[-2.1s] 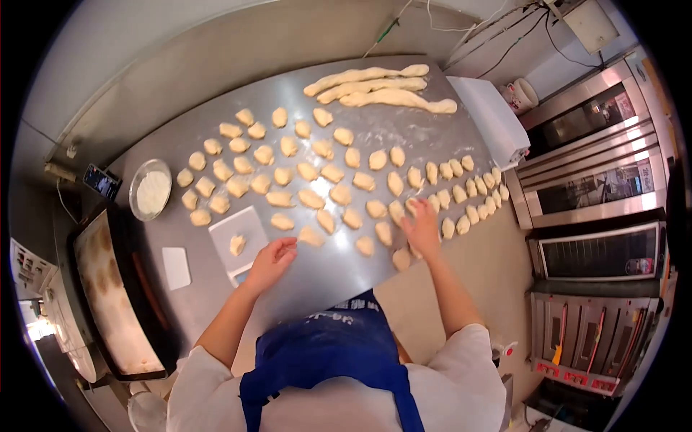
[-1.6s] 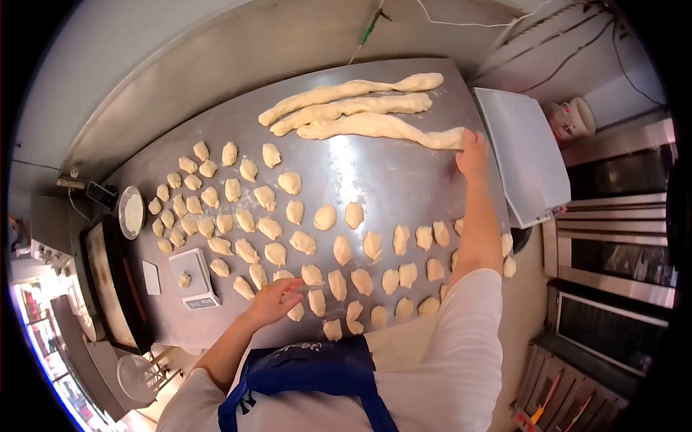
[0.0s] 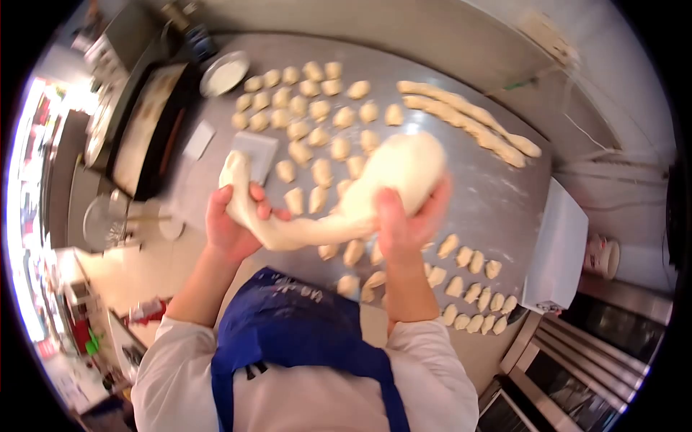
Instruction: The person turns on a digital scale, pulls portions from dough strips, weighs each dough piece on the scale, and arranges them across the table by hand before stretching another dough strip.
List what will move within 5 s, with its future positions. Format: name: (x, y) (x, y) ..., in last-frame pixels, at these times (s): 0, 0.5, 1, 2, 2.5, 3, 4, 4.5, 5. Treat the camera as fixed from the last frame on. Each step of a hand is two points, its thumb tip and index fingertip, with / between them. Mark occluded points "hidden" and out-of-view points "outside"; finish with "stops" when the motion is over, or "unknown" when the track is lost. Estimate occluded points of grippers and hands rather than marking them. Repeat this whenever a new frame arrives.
long dough strip: (319, 231) (178, 233) (185, 225) (168, 214) (170, 219) (175, 219) (176, 214) (178, 218) (164, 214)
left hand: (221, 189)/(255, 192) (140, 203)/(152, 198) (212, 208)/(212, 189) (198, 219)/(197, 212) (210, 217)/(212, 200) (224, 220)/(227, 210) (228, 218)/(229, 199) (223, 216)/(228, 204) (222, 224)/(231, 211)
right hand: (380, 187)/(413, 161) (222, 233)/(232, 230) (249, 237)/(248, 219) (220, 231)/(219, 223) (223, 218)/(230, 205) (238, 217)/(242, 213) (242, 165)/(251, 145) (263, 254)/(269, 240) (218, 216)/(221, 206)

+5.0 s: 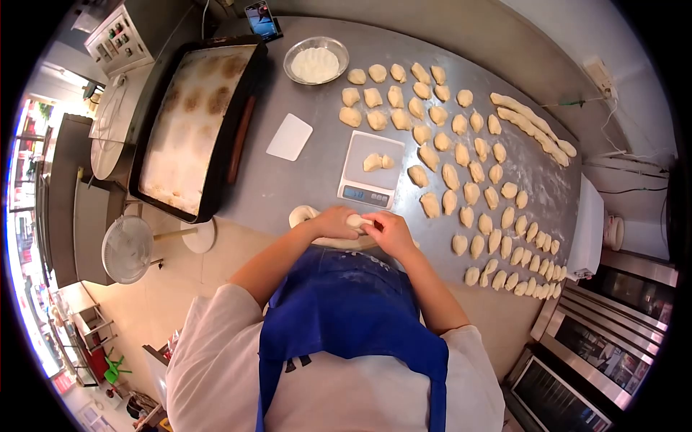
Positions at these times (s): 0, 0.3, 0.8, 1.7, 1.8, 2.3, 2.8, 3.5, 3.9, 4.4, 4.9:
long dough strip: (335, 241) (315, 223) (315, 222) (315, 223) (315, 223) (314, 222) (326, 231) stops
rounded dough piece: (372, 162) (372, 162) (372, 162) (372, 162) (372, 162) (372, 162) (375, 161) (376, 209) (380, 222) (397, 221) (420, 233)
left hand: (356, 237)/(358, 220) (375, 236)/(372, 216) (370, 234)/(367, 214) (367, 234)/(368, 213) (367, 232)/(364, 215) (368, 231)/(365, 215) (370, 158)/(373, 157) (380, 204)/(394, 201) (389, 221)/(399, 215) (404, 226)/(411, 219) (418, 239)/(424, 233)
right hand: (365, 229)/(365, 217) (368, 225)/(366, 215) (370, 180)/(378, 172) (368, 222)/(368, 216) (364, 228)/(364, 223) (378, 199)/(381, 194) (380, 162)/(377, 156) (384, 213)/(378, 195) (396, 217)/(391, 196) (444, 204)/(427, 178) (424, 238)/(424, 226)

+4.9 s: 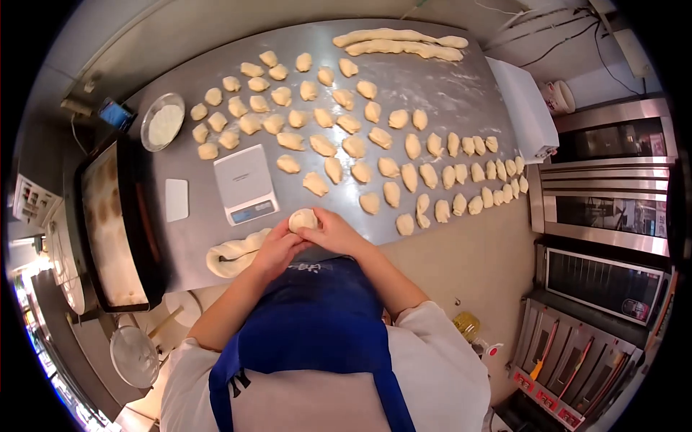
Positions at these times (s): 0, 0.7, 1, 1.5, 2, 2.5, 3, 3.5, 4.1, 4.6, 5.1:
long dough strip: (238, 259) (272, 249) (270, 253) (270, 254) (264, 258) (248, 266) (256, 265) (266, 260) (254, 261) (256, 264) (262, 261)
rounded dough piece: (303, 221) (442, 118) stops
dough piece: hidden hidden hidden hidden hidden hidden hidden (226, 193) (236, 180) (236, 180) (247, 188)
left hand: (300, 229)/(307, 218) (274, 251)/(268, 233) (265, 255)/(257, 234) (264, 253)/(253, 232) (263, 237)/(258, 231) (252, 247)/(255, 242) (259, 247)/(254, 244) (269, 251)/(254, 229) (246, 242)/(248, 239) (264, 249)/(258, 248) (261, 240)/(252, 225)
right hand: (303, 225)/(303, 212) (445, 119)/(453, 111) (438, 120)/(440, 115) (437, 124)/(442, 119) (282, 234)/(264, 214) (255, 246)/(249, 233) (262, 239)/(266, 237) (213, 208)/(207, 183) (256, 246)/(250, 235) (260, 243)/(264, 242) (218, 190)/(205, 162)

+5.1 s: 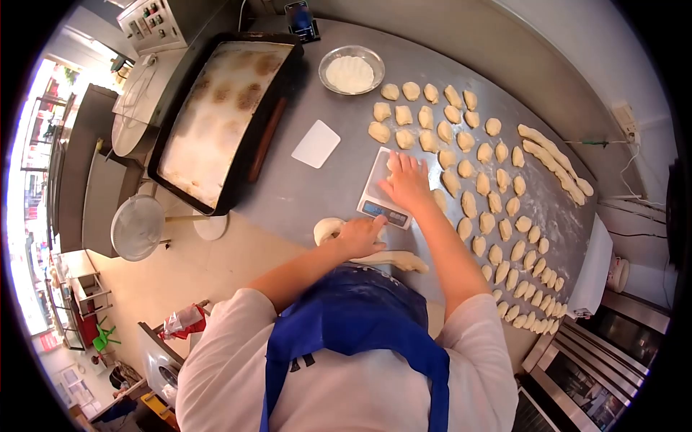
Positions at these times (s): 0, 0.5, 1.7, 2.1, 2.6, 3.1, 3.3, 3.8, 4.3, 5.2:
long dough strip: (362, 258) (360, 253) (346, 255) (348, 255) (354, 252) (370, 256) (383, 257) (376, 248) (360, 243) (358, 242)
dough piece: (407, 197) (414, 214) (455, 262) stops
oval dough piece: (391, 164) (401, 166) (401, 166) (401, 166) (409, 166) (465, 296) stops
left hand: (380, 244)/(381, 226) (351, 232)/(352, 219) (370, 253)/(361, 251) (365, 241)/(362, 231) (337, 235)/(330, 217) (368, 243)/(361, 231) (372, 260)/(379, 241) (369, 245)/(367, 226) (346, 239)/(348, 227) (341, 241)/(347, 222)
right hand: (382, 178)/(393, 148) (416, 219)/(419, 212) (372, 246)/(374, 240) (354, 233)/(355, 219) (411, 167)/(413, 163) (460, 300)/(466, 298) (449, 286)/(460, 281) (404, 251)/(403, 234) (383, 246)/(383, 232) (377, 248)/(380, 240)

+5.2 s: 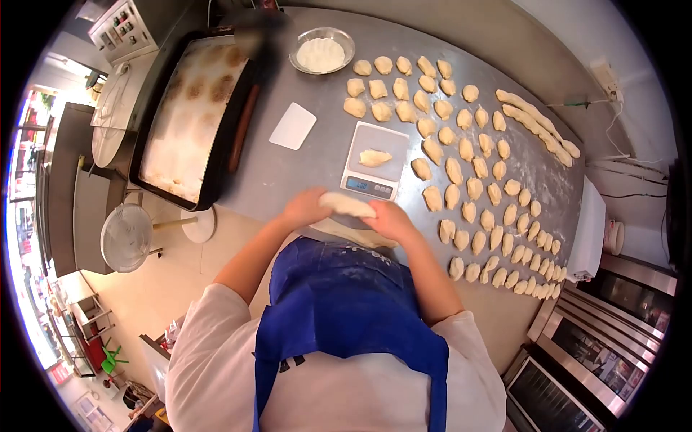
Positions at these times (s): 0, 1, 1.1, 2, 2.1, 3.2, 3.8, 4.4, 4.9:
long dough strip: (344, 218) (314, 211) (318, 213) (345, 229) (347, 229) (360, 236) (355, 232) (347, 227) (343, 231)
elongated dough piece: hidden hidden (355, 143) (370, 145) stops
left hand: (327, 220)/(331, 200) (360, 224)/(358, 210) (365, 228)/(365, 206) (368, 231)/(365, 217) (367, 231)/(365, 216) (373, 229)/(370, 217) (350, 226)/(351, 206) (358, 223)/(361, 210) (362, 234)/(351, 228)
right hand: (364, 222)/(366, 214) (325, 203)/(330, 181) (344, 155)/(352, 125) (363, 223)/(362, 203) (364, 223)/(365, 205) (373, 224)/(376, 219) (382, 145)/(392, 144) (363, 220)/(360, 197) (362, 221)/(364, 218)

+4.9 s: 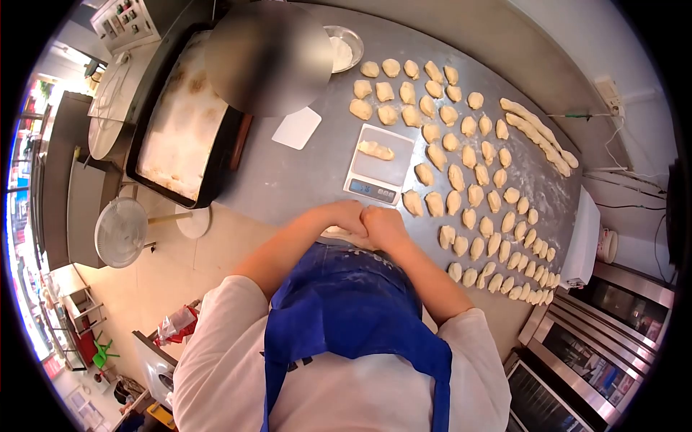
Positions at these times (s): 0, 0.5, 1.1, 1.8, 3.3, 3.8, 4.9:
long dough strip: (346, 234) (352, 232) (364, 237) (355, 235) (358, 239) (356, 236) (321, 210)
elongated dough piece: (375, 150) (375, 150) (375, 150) (365, 148) hidden hidden (434, 254)
left hand: (365, 237)/(353, 231) (353, 233)/(354, 222) (381, 229)/(376, 217) (350, 226)/(353, 208) (375, 234)/(365, 223) (354, 217)/(347, 194) (362, 226)/(369, 207)
right hand: (365, 225)/(367, 222) (375, 227)/(373, 215) (378, 220)/(379, 221) (368, 159)/(370, 142) (379, 221)/(383, 221) (369, 178)/(374, 156) (361, 224)/(367, 213)

